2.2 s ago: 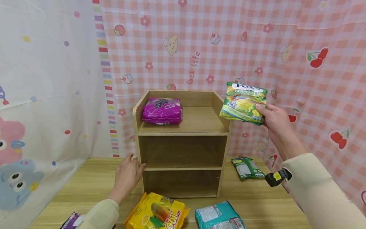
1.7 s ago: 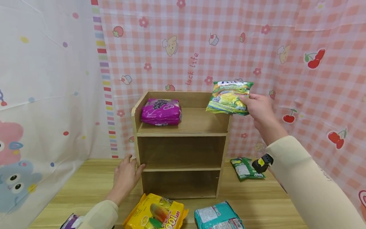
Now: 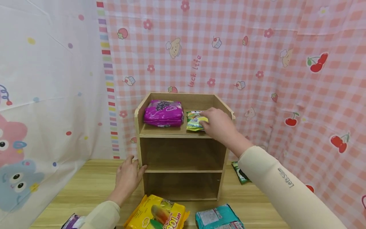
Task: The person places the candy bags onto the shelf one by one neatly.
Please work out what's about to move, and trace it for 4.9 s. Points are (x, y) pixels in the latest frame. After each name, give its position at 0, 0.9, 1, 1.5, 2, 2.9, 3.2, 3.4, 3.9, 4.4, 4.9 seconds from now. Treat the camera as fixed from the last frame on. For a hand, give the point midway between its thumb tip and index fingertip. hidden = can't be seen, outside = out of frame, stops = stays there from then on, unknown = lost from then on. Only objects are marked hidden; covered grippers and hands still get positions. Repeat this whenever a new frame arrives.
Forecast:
green and yellow Fox's candy bag: (198, 121) (202, 120) (202, 120) (204, 120) stops
right hand: (198, 118) (202, 131) (199, 131) (194, 133) (195, 132) (196, 132) (197, 132) (197, 132) (202, 127) (208, 123) (226, 115)

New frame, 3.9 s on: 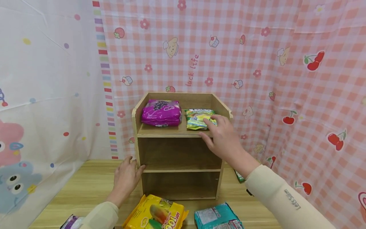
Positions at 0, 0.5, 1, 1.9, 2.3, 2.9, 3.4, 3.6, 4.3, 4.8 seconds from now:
green and yellow Fox's candy bag: (240, 176) (240, 176) (240, 176) (240, 176) (240, 176) (242, 166) (244, 167) (244, 168) (242, 177) (245, 176)
right hand: (200, 127) (206, 122) (223, 114) (245, 144) (247, 155) (239, 172) (238, 178) (238, 180) (240, 179) (236, 181)

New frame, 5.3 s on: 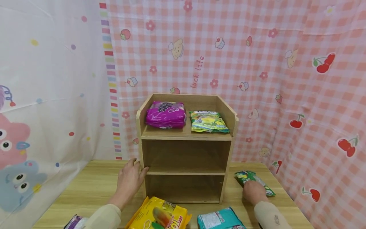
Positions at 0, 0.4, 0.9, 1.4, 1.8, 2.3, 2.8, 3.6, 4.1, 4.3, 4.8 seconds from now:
green and yellow Fox's candy bag: (253, 181) (247, 169) (244, 176) (250, 187) (246, 186) (248, 185) (251, 184) (250, 183) (252, 184) (251, 184) (246, 184)
right hand: (244, 185) (248, 177) (251, 171) (256, 172) (241, 179) (238, 186) (243, 188) (240, 178) (238, 183) (238, 185) (241, 187)

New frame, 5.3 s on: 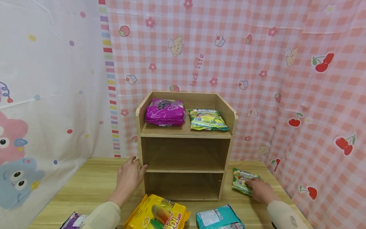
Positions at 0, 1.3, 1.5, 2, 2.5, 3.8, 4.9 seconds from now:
green and yellow Fox's candy bag: (245, 182) (246, 182) (247, 182) (246, 183) (244, 177) (256, 149) (269, 137)
right hand: (246, 184) (252, 183) (252, 183) (250, 183) (247, 177) (254, 155) (265, 147)

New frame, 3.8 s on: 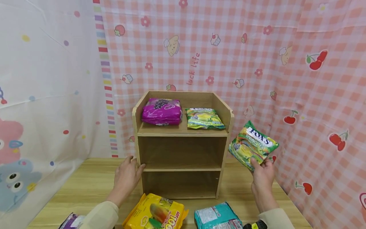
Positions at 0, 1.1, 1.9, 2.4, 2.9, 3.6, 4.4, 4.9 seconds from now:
green and yellow Fox's candy bag: (252, 147) (264, 135) (218, 149) (203, 158) (200, 164) stops
right hand: (250, 153) (261, 145) (223, 155) (211, 162) (208, 164) (216, 162) (205, 168) (198, 172)

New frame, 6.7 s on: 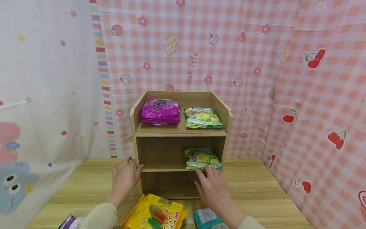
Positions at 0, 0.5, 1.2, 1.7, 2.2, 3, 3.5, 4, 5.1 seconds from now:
right hand: (195, 172) (194, 172) (193, 169) (193, 169) (193, 168) (193, 169) (199, 164) (219, 148) (221, 154)

